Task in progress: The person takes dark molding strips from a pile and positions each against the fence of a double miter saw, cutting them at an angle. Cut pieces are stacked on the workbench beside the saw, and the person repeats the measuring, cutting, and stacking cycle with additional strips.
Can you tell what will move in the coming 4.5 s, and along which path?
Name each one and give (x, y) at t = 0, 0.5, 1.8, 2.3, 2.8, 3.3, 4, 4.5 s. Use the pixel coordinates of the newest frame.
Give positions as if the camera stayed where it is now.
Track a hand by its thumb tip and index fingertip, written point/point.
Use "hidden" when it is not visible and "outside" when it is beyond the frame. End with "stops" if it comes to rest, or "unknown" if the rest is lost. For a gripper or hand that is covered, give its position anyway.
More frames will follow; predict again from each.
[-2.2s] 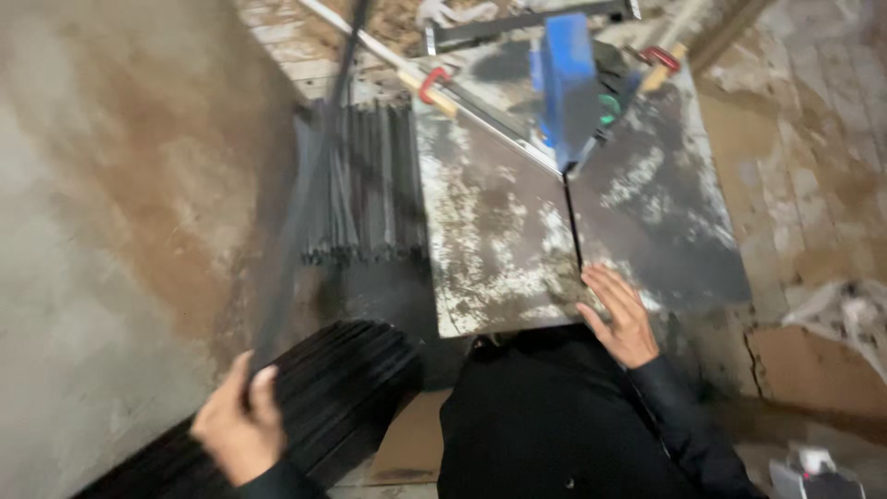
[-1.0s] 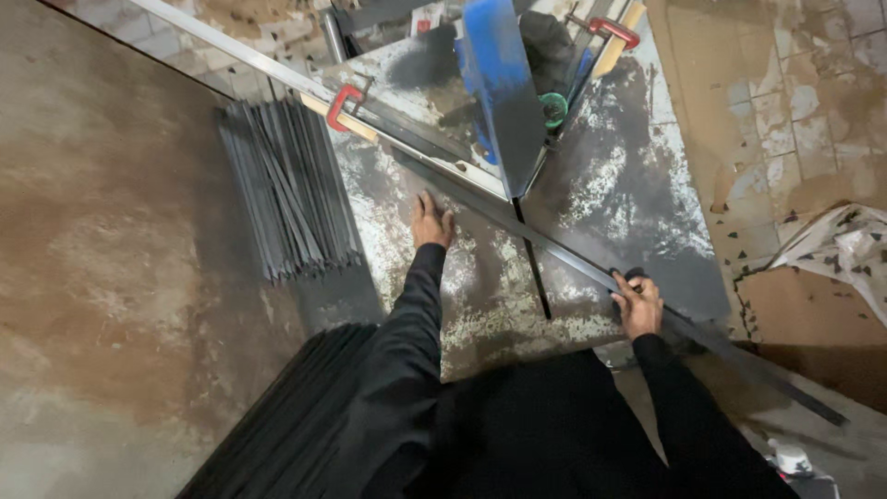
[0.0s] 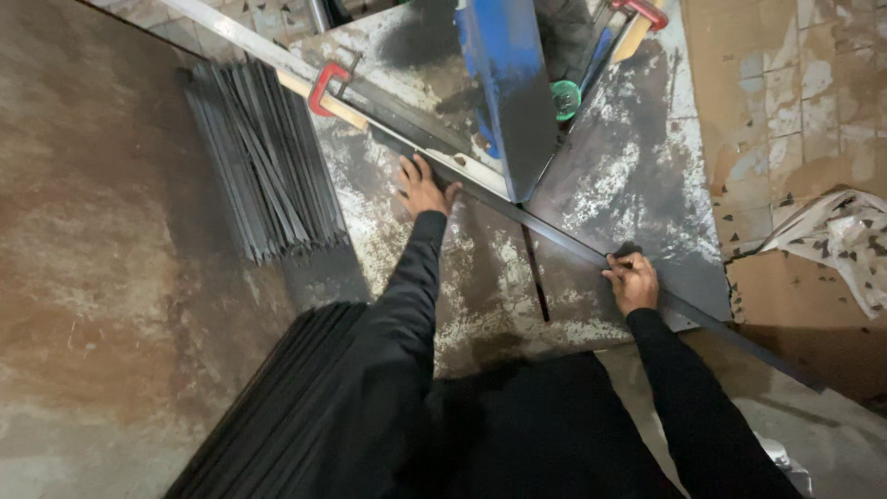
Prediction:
dark molding strip: (582, 252) (584, 256) (695, 422) (575, 359) (528, 311) (522, 302) (520, 291) (619, 311)
left hand: (464, 182)/(414, 148) (468, 189)/(414, 153) (458, 327)/(428, 293) (507, 331)/(475, 300) (474, 267)/(430, 241) (475, 266)/(429, 235) (474, 257)/(420, 221) (458, 228)/(410, 187)
right hand: (595, 264)/(601, 247) (621, 282)/(627, 265) (653, 395)/(663, 382) (635, 397)/(657, 377) (595, 357)/(605, 340) (592, 350)/(602, 333) (625, 356)/(637, 343) (651, 336)/(659, 320)

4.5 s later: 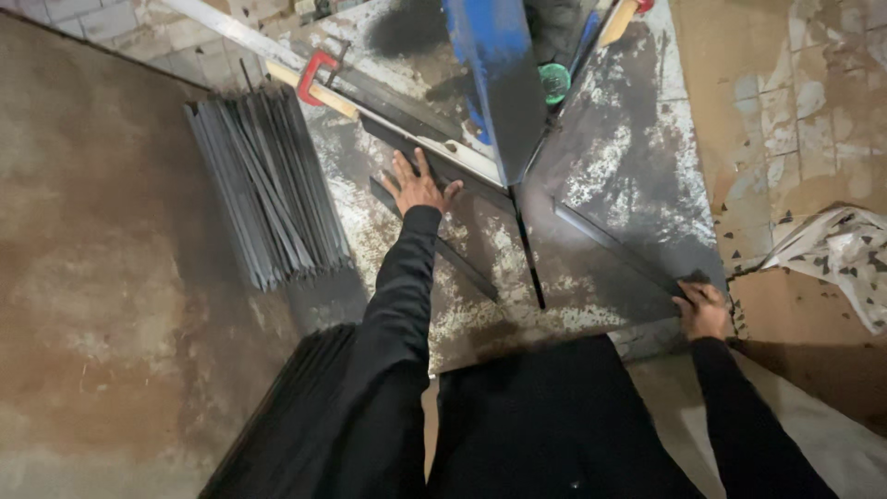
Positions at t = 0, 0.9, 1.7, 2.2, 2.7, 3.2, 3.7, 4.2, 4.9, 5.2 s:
dark molding strip: (631, 258) (516, 269) (460, 221) (451, 197) (435, 156) (451, 295) (400, 326) (409, 355) (431, 365) (441, 355)
short mitered molding piece: (441, 245) (441, 245) (441, 245) (441, 245) (441, 245) (431, 296) (398, 322) (404, 356) (417, 370) (422, 357)
short mitered molding piece: (437, 164) (442, 272) (442, 272) (442, 272) (442, 272) (444, 276) (415, 288) (416, 328) (423, 366) (431, 355)
left hand: (464, 182)/(415, 142) (508, 263)/(471, 232) (492, 229)/(434, 194) (494, 214)/(435, 181) (477, 173)/(422, 140) (478, 310)/(453, 278) (369, 459)/(340, 455) outside outside outside
right hand: (665, 280)/(672, 263) (579, 294)/(603, 281) (531, 250)/(539, 241) (652, 260)/(655, 261) (725, 268)/(726, 277) (477, 352)/(483, 303) (421, 354)/(417, 309) (436, 376)/(426, 334) (480, 383)/(492, 347) (415, 423)/(401, 398)

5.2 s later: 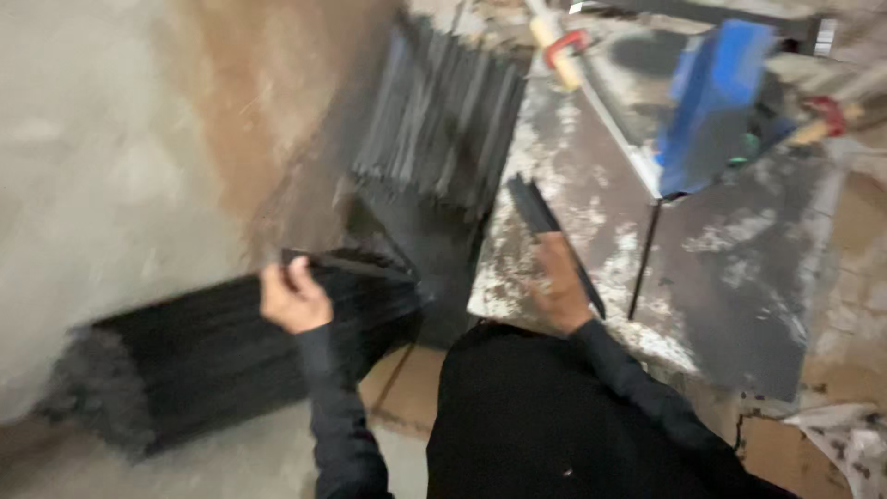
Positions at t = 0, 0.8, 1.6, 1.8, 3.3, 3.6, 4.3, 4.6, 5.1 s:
dark molding strip: (346, 263) hidden (694, 312) (695, 301) (711, 276) (712, 272) (808, 333) (786, 356) (696, 272)
short mitered molding piece: hidden hidden hidden hidden hidden hidden (641, 115) (602, 188) (587, 203)
right hand: (523, 279)/(537, 241) (649, 300)/(729, 298) (703, 328)/(718, 312) (708, 314)/(720, 303) (729, 302)/(747, 292) (756, 313)/(773, 307) (788, 321)/(800, 305) (754, 327)/(767, 314) (711, 292)/(751, 274)

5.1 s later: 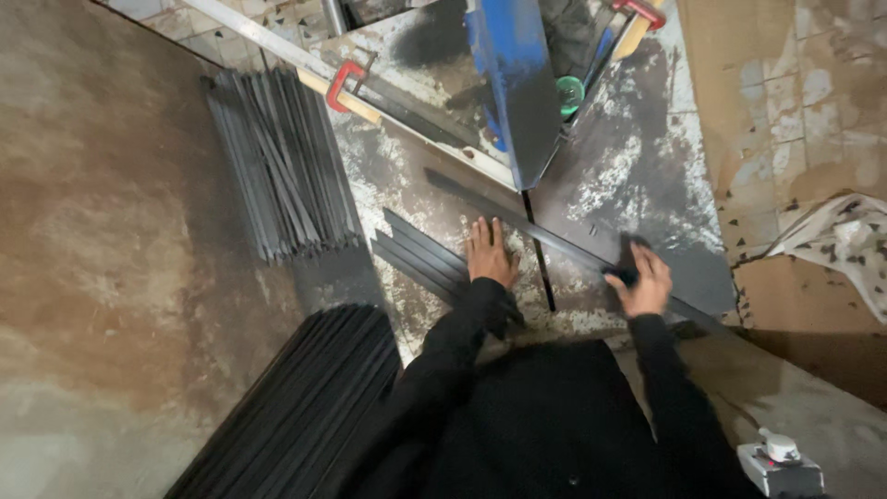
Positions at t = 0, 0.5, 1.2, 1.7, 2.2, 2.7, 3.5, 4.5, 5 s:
dark molding strip: (575, 254) (535, 211) (529, 187) (611, 199) (636, 267) (521, 231) (461, 169) (443, 120) (444, 163)
short mitered molding piece: hidden hidden hidden (442, 123) (449, 186) (457, 253) (460, 247) stops
left hand: (518, 255)/(492, 211) (487, 175)/(441, 149) (489, 162)/(430, 128) (462, 142)/(422, 97) (472, 203)/(468, 163) (494, 254)/(471, 216) (481, 168)/(431, 141) (485, 147)/(436, 109) (479, 198)/(450, 150)
right hand: (597, 268)/(624, 234) (618, 256)/(627, 238) (606, 233)/(617, 215) (631, 210)/(640, 190) (676, 294)/(687, 278) (564, 258)/(576, 234) (525, 197)/(546, 185) (669, 202)/(670, 211) (596, 240)/(608, 225)

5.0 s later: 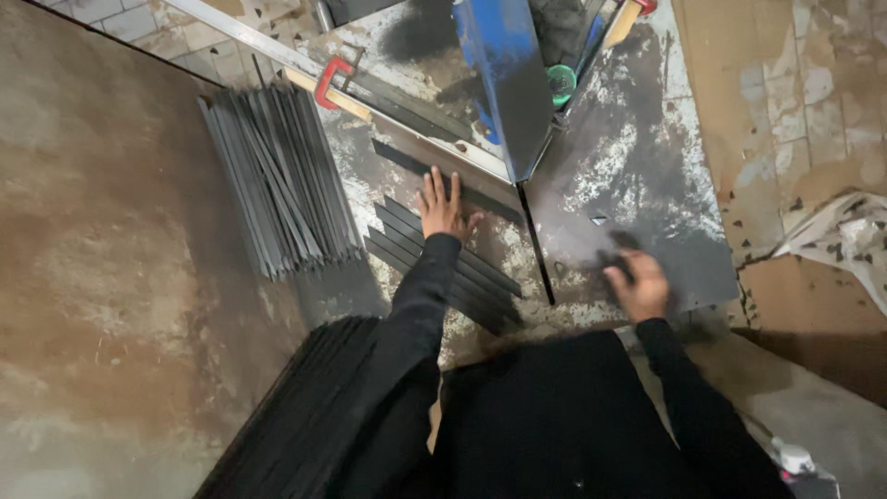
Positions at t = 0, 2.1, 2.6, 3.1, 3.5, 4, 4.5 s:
dark molding strip: (448, 182) (452, 251) stops
dark molding strip: hidden hidden (226, 485) outside (495, 281) (618, 299) (606, 263)
left hand: (484, 215)/(454, 167) outside outside outside (157, 481)/(168, 454) (413, 196)/(367, 181) (492, 200)/(451, 170)

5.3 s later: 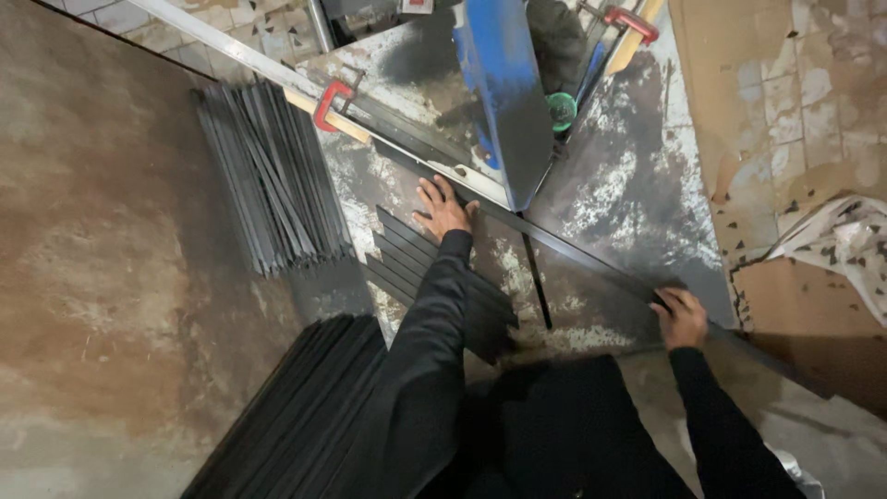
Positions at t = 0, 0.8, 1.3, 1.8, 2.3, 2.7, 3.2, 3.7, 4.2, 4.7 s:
dark molding strip: (589, 261) (696, 279) (617, 294) (554, 240) (523, 223) (520, 207) (613, 230) (618, 278) (485, 205) (453, 185)
short mitered molding piece: hidden (434, 147) (449, 273) (429, 231) stops
short mitered molding piece: hidden hidden hidden hidden hidden hidden (437, 140) (449, 245) (440, 240) (440, 240)
left hand: (483, 201)/(435, 169) (464, 163)/(422, 126) (481, 275)/(450, 240) (494, 206)/(451, 174) (476, 191)/(427, 158) (477, 173)/(424, 141) (459, 152)/(418, 111) (469, 259)/(444, 222) (498, 232)/(465, 194) (484, 202)/(443, 167)
right hand: (639, 291)/(649, 271) (687, 264)/(685, 247) (596, 283)/(602, 263) (649, 292)/(661, 272) (612, 276)/(622, 257) (606, 259)/(617, 239) (634, 240)/(642, 223) (659, 311)/(664, 293) (553, 241)/(572, 226) (516, 215)/(532, 212)

